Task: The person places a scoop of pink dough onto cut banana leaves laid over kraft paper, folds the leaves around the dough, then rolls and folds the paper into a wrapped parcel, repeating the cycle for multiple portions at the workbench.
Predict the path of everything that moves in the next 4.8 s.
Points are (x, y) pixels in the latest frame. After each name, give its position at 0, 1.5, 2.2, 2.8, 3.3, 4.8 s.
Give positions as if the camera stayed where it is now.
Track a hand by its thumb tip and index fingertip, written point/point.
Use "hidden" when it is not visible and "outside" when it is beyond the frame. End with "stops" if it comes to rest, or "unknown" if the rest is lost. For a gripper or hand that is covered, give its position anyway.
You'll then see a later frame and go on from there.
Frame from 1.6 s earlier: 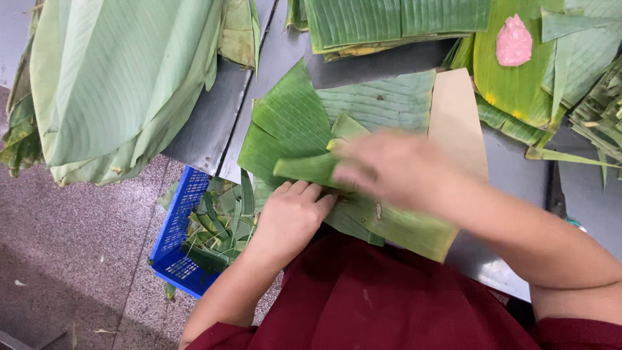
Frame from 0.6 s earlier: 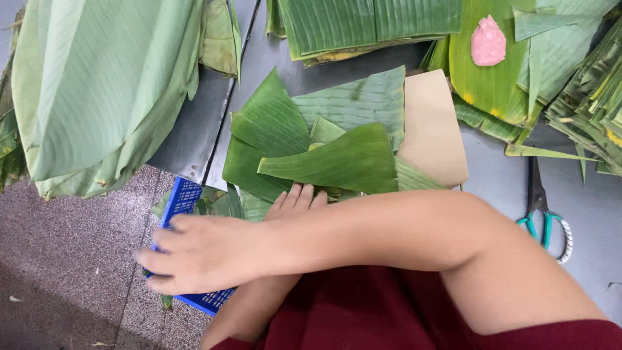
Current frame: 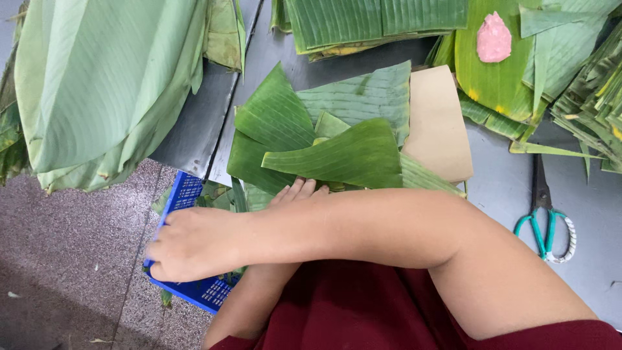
pale pointed leaf scraps: (544, 25) (539, 18) (324, 143) (324, 143) hidden hidden
yellow-green leaf with pink dough: (493, 46) (493, 46) (493, 46) (506, 30) (349, 179) hidden
kraft paper wrapping sheet: (437, 126) (437, 126) (437, 126) (437, 126) (416, 112) (342, 144)
pale blue-green banana leaf piece: (362, 97) (362, 97) (362, 97) (362, 97) (357, 116) (355, 116)
light yellowish banana leaf piece: (424, 178) (424, 178) (424, 178) (424, 178) (453, 174) (486, 137)
dark green angular leaf piece: (270, 124) (270, 124) (270, 124) (270, 124) (265, 162) hidden
left hand: (323, 218)/(324, 187) (312, 211)/(320, 191) (302, 211)/(320, 186) (307, 209)/(322, 190) (325, 233)/(327, 218) (301, 169)/(295, 152)
right hand: (176, 267)/(183, 255) (534, 38)/(554, 20) (451, 84)/(462, 54) (491, 103)/(489, 117) (404, 221)/(397, 192) (396, 157)/(393, 137)

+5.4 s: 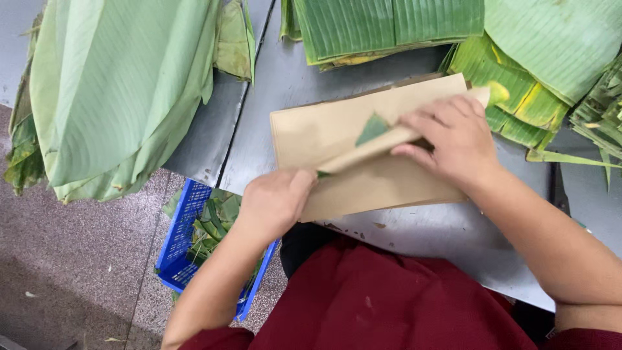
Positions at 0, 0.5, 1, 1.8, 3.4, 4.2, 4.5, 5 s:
kraft paper wrapping sheet: (374, 148) (354, 143) (365, 139) (403, 205) hidden hidden hidden hidden
pale blue-green banana leaf piece: (373, 128) (347, 145) (376, 138) (403, 213) hidden hidden hidden hidden
long green banana leaf strip: hidden hidden hidden hidden hidden (387, 104) (155, 157) (313, 171)
left hand: (311, 184)/(309, 177) (297, 159)/(290, 154) (292, 140)/(286, 131) (384, 232)/(354, 185) (355, 214)/(362, 171) (340, 159)/(342, 130) (213, 179)/(190, 168) (325, 219)/(324, 179)
right hand: (395, 149)/(404, 117) (398, 144)/(389, 120) (430, 118)/(418, 95) (435, 196)/(443, 139) (583, 77)/outside (414, 197)/(405, 185) (450, 116)/(444, 115) (513, 17)/(531, 20)

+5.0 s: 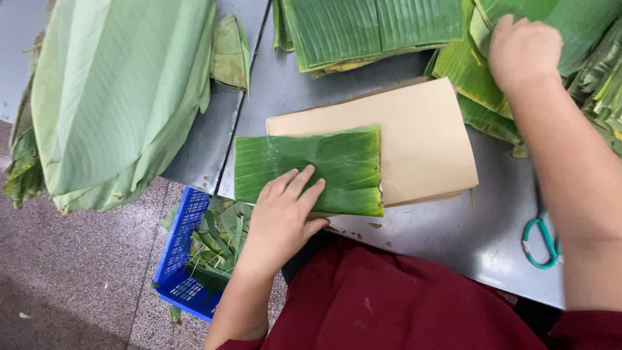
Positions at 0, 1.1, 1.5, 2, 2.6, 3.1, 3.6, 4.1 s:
long green banana leaf strip: (309, 170) (266, 158) stops
wide green banana leaf sheet: hidden (590, 26) (390, 157) (388, 169) stops
large dark leaf with pink dough: hidden hidden hidden hidden (411, 46) (423, 36) (419, 37) hidden
left hand: (323, 223)/(320, 183) (308, 218)/(317, 185) (309, 214)/(315, 187) (318, 218)/(325, 192) (330, 222)/(326, 178) (384, 81)/(398, 49) (373, 83)/(385, 64) (303, 92)/(317, 73)
right hand: (494, 25)/(511, 27) (549, 65)/(550, 52) (395, 213)/(392, 199) (413, 23)/(416, 16) (513, 6)/(518, 18) outside outside (558, 117)/(559, 72)

